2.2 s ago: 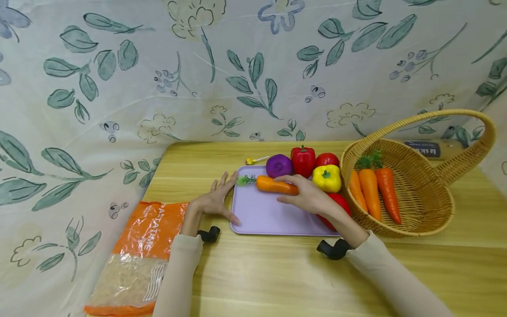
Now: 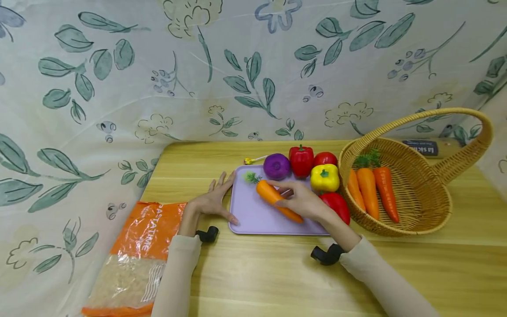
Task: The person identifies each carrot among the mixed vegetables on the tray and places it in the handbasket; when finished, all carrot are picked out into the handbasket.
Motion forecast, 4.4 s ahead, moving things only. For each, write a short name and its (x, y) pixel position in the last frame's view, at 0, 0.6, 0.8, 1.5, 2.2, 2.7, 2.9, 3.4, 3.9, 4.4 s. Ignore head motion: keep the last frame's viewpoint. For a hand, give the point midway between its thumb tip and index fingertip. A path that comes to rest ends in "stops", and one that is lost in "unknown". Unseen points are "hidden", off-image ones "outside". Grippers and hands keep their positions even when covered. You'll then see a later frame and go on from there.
orange carrot with green top: (276, 200) (321, 213) (342, 217) (428, 221) (418, 185) (404, 188) (403, 189) (400, 190) (400, 189) hidden
right hand: (275, 193) (319, 205) (341, 210) (427, 208) (426, 171) (413, 176) (413, 176) (409, 178) (408, 176) unknown

